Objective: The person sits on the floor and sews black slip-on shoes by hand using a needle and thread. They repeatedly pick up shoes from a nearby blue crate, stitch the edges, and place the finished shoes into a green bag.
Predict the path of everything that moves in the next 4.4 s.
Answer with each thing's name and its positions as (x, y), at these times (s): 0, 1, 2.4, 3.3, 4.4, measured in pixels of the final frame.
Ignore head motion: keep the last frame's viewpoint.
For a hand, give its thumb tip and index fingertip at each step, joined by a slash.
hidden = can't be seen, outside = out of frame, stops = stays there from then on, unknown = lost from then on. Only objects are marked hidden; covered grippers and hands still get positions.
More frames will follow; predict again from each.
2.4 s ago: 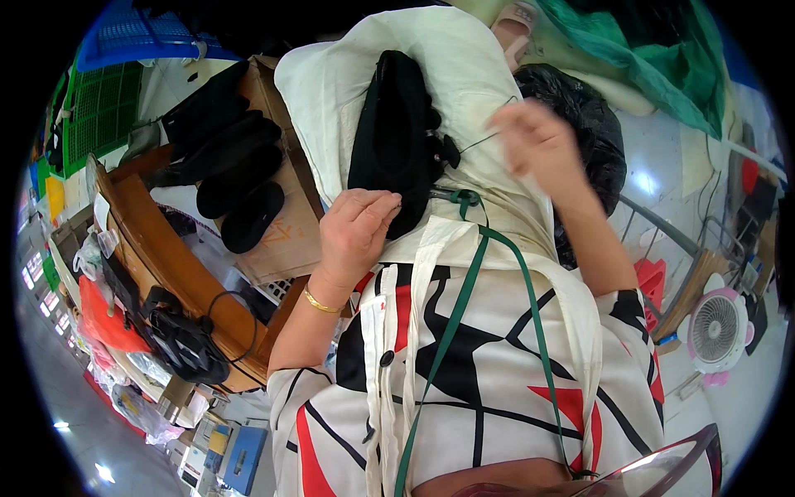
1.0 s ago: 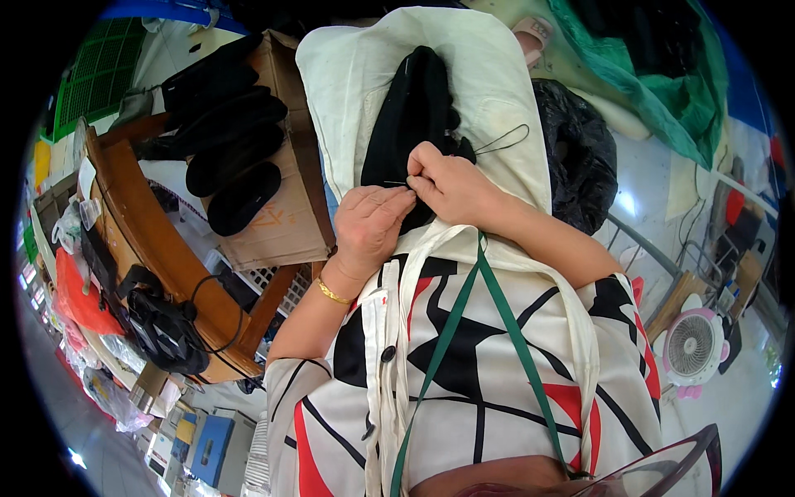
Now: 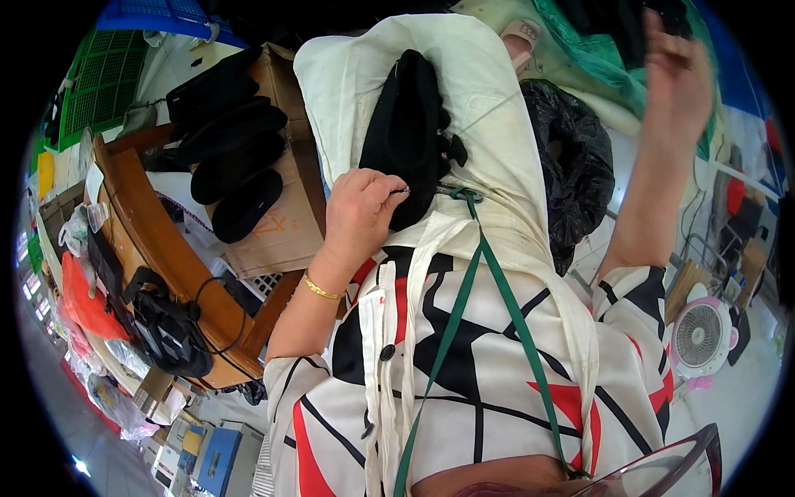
sewing needle with black thread: (646, 17) (416, 187) (392, 181) (468, 83) (401, 103)
left hand: (399, 194)/(400, 186) (398, 195)/(392, 188) (391, 213)/(399, 191) (395, 196)/(396, 182) (384, 195)/(363, 181)
right hand: (678, 37)/(679, 52) (431, 194)/(424, 187) (399, 176)/(404, 172) (503, 90)/(489, 81) (401, 125)/(415, 128)

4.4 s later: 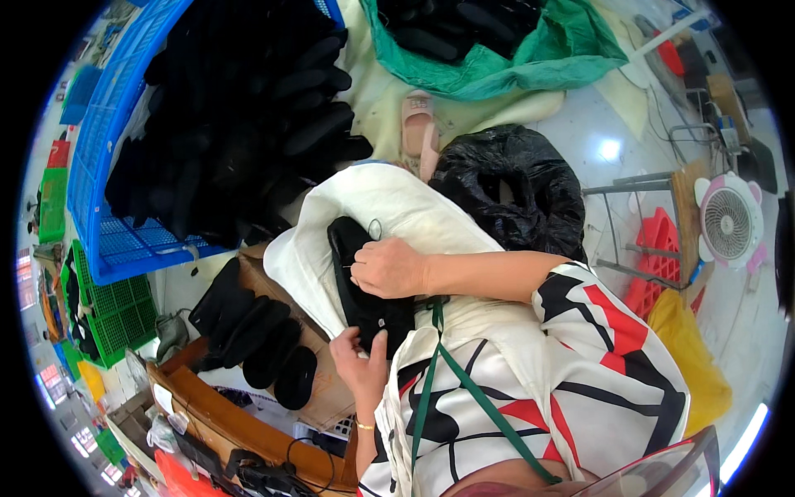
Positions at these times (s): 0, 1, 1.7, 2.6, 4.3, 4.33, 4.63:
black slip-on shoe: (369, 292) (346, 299) (329, 305) (329, 304) (344, 305) stops
sewing needle with black thread: (349, 266) (422, 201) (300, 271) (323, 253) (312, 292) stops
left hand: (380, 333)/(361, 332) (273, 283)/(268, 288) (314, 307)/(301, 300) (308, 298)/(295, 292) (301, 290)/(301, 295) stops
right hand: (359, 281)/(370, 277) (428, 201)/(434, 198) (322, 292)/(309, 284) (332, 265)/(340, 256) (326, 294)/(329, 293) stops

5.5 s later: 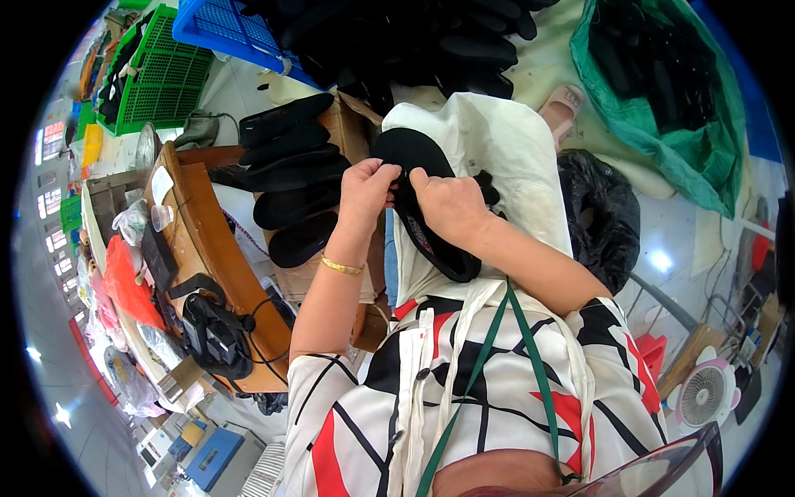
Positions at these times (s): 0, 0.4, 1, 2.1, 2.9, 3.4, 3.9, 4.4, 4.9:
black slip-on shoe: (425, 207) (428, 207) (429, 207) (430, 204) (433, 208) (432, 199) (447, 257) (456, 273) (458, 266)
sewing needle with black thread: (407, 173) (411, 171) (417, 170) (601, 77) (416, 123) (400, 157) (489, 219) (537, 212) (566, 215)
left hand: (397, 167)/(395, 176) (399, 165)/(397, 174) (402, 163)/(400, 172) (392, 157)/(391, 174) (410, 185)/(401, 157) (405, 175)/(406, 154) (450, 211)/(449, 204) (458, 223)/(472, 202) (481, 229)/(472, 233)
right hand: (426, 191)/(426, 186) (432, 185)/(431, 179) (424, 177)/(428, 171) (634, 78)/(629, 84) (421, 110)/(418, 122) (393, 166)/(399, 177) (489, 231)/(488, 250) (532, 227)/(530, 227) (571, 221)/(570, 218)

